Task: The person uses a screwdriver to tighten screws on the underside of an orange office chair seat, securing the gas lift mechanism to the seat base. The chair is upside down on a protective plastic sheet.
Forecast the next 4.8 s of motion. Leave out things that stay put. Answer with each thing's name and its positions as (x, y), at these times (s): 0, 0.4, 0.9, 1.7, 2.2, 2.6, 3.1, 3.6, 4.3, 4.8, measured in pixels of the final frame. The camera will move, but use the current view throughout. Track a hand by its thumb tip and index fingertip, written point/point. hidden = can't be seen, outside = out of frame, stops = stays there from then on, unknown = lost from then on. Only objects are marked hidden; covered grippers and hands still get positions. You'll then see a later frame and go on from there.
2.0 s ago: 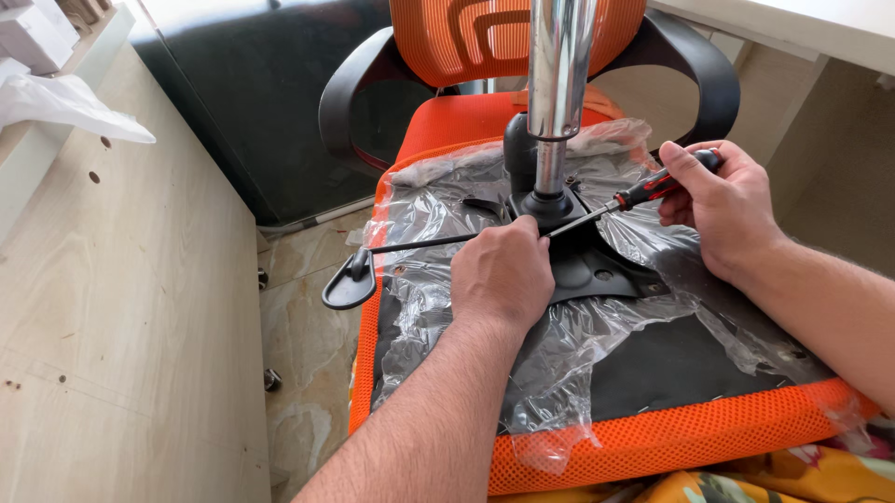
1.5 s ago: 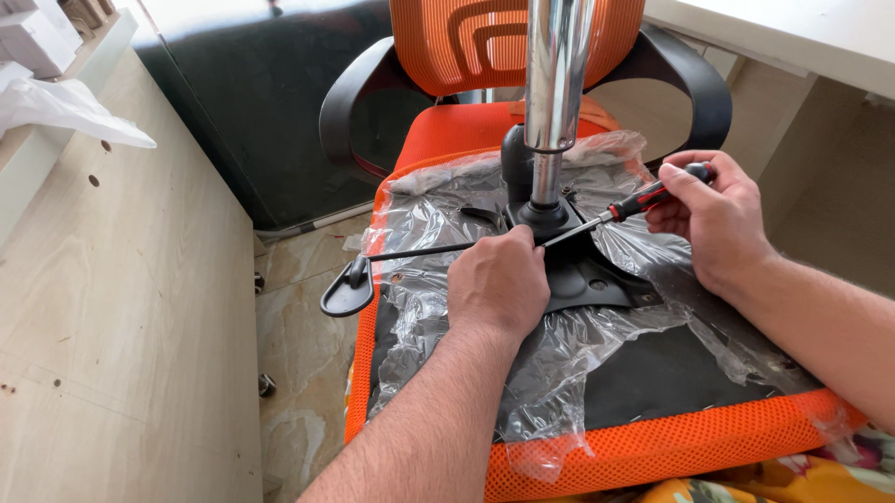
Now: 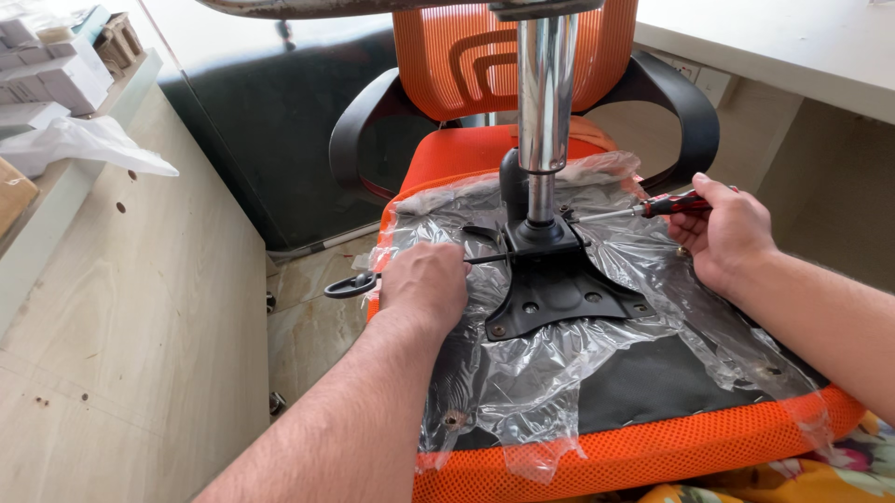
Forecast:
red and black screwdriver: (654, 205) (661, 206) (660, 208) (671, 204) (665, 208) (665, 207) (663, 197) (653, 194) (629, 192) (635, 184)
black chair lever with paddle: (375, 278) (354, 280) (378, 271) (373, 275) (378, 276) (357, 278) stops
left hand: (468, 268)/(453, 275) (431, 262)/(434, 266) (456, 266)/(456, 264) (440, 268)/(441, 264) (451, 267)/(457, 265) (427, 267)/(428, 265) (543, 258)/(521, 248) (554, 267)/(533, 240) (557, 269)/(533, 222) (555, 275)/(542, 221)
right hand: (704, 176)/(699, 192) (708, 176)/(701, 192) (707, 176)/(702, 192) (725, 173)/(714, 192) (718, 178)/(711, 194) (717, 176)/(709, 193) (715, 169)/(722, 174) (688, 168)/(698, 155) (647, 182)/(659, 163) (652, 177)/(667, 148)

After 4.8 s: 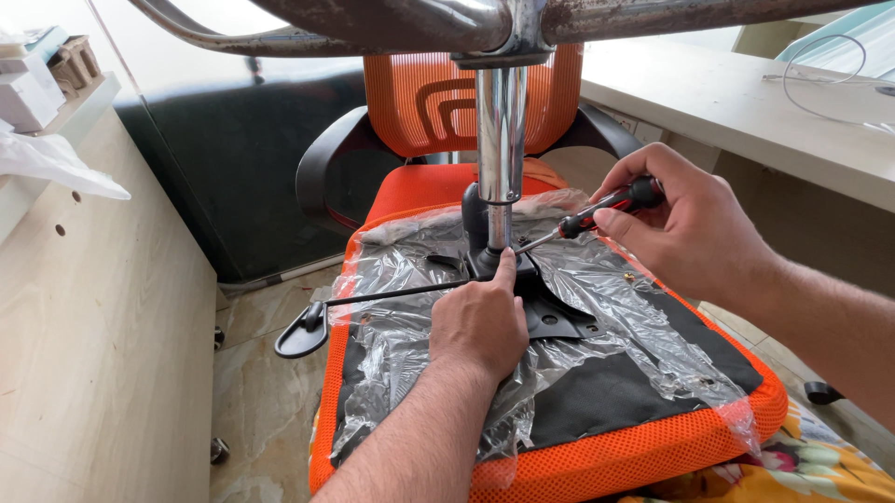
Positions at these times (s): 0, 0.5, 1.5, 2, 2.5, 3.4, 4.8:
red and black screwdriver: (585, 221) (587, 211) (588, 222) (585, 231) (604, 220) (509, 258) (477, 257)
left hand: (516, 303)/(504, 252) (515, 303)/(504, 251) (516, 302)/(509, 258) (516, 303)/(511, 260) (465, 276)/(461, 269) (438, 304)/(448, 306) (457, 317)/(458, 325)
right hand: (599, 216)/(611, 192) (590, 193)/(595, 170) (594, 206)/(615, 191) (577, 225)/(606, 179) (639, 176)/(649, 171) (516, 215)/(517, 182) (507, 155)/(482, 193)

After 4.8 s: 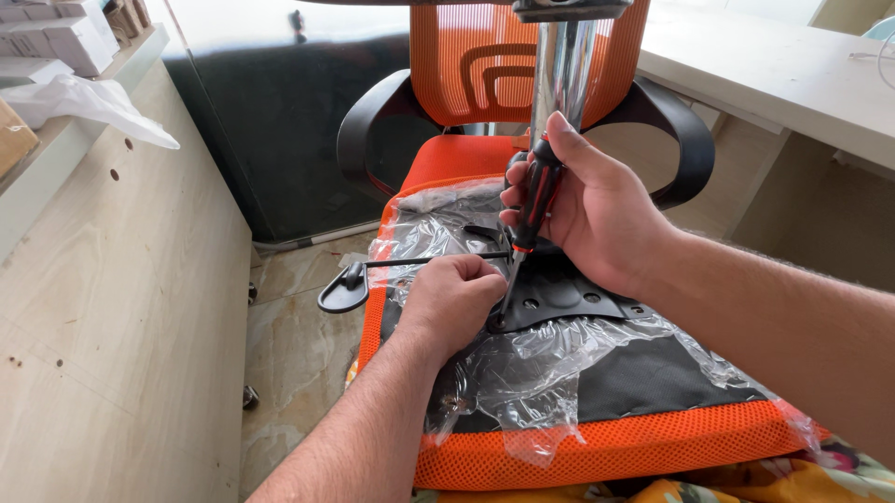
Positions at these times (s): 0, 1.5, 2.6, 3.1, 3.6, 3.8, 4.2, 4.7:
red and black screwdriver: (527, 224) (514, 226) (561, 238) (622, 217) (603, 232) (616, 229) (657, 224) (661, 229)
left hand: (498, 286)/(498, 295) (530, 263)/(512, 308) (526, 281)/(510, 313) (497, 242)/(503, 281) (486, 236)/(495, 277) (493, 242)/(499, 282) (448, 231)/(471, 259) (463, 315)/(465, 306)
right hand: (568, 113)/(537, 156) (544, 111)/(511, 171) (625, 144)/(587, 183) (700, 133)/(655, 162) (658, 135)/(625, 169) (668, 129)/(636, 161) (719, 131)/(686, 161) (724, 138)/(684, 170)

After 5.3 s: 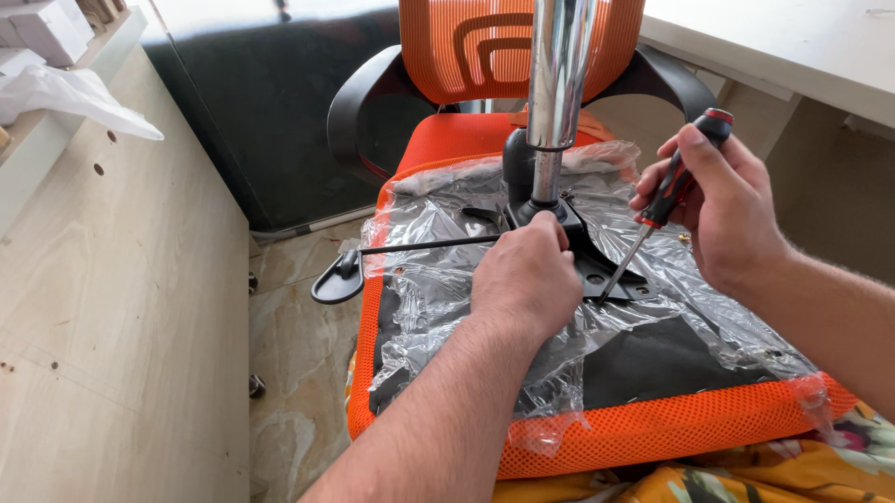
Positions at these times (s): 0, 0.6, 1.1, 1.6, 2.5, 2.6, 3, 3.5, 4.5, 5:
red and black screwdriver: (661, 205) (627, 194) (707, 137) (717, 143) (708, 151) (714, 146) (713, 143) (710, 146) (729, 147) (724, 146)
left hand: (567, 258)/(556, 250) (563, 263)/(551, 254) (559, 262)/(550, 254) (560, 261)/(548, 256) (558, 262)/(548, 255) (558, 262)/(548, 255) (558, 262)/(548, 255) (552, 256)/(544, 252) (542, 246)/(534, 251) (542, 246)/(534, 250)
right hand: (696, 134)/(673, 153) (621, 160)/(620, 157) (699, 111)/(701, 103) (707, 115)/(711, 101) (708, 134)/(704, 137) (717, 125)/(712, 131) (716, 121)/(710, 127) (707, 132)/(703, 129) (759, 114)/(732, 137) (753, 119)/(715, 143)

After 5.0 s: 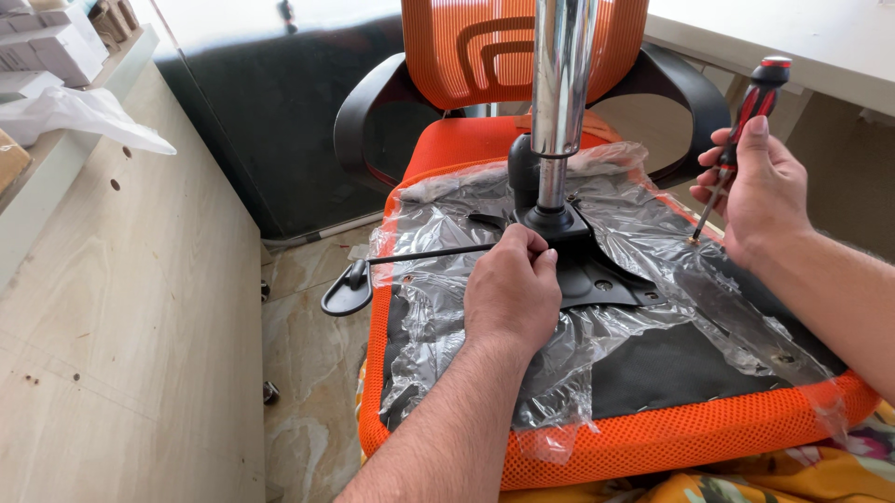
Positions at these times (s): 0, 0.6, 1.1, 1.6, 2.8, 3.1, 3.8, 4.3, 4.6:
right hand: (762, 121)/(724, 145) (767, 133)/(739, 157) (728, 139)/(726, 154) (711, 169)/(726, 160) (742, 156)/(727, 161) (740, 155)/(725, 162) (740, 155)/(730, 161) (735, 155)/(735, 158) (734, 157)/(726, 160)

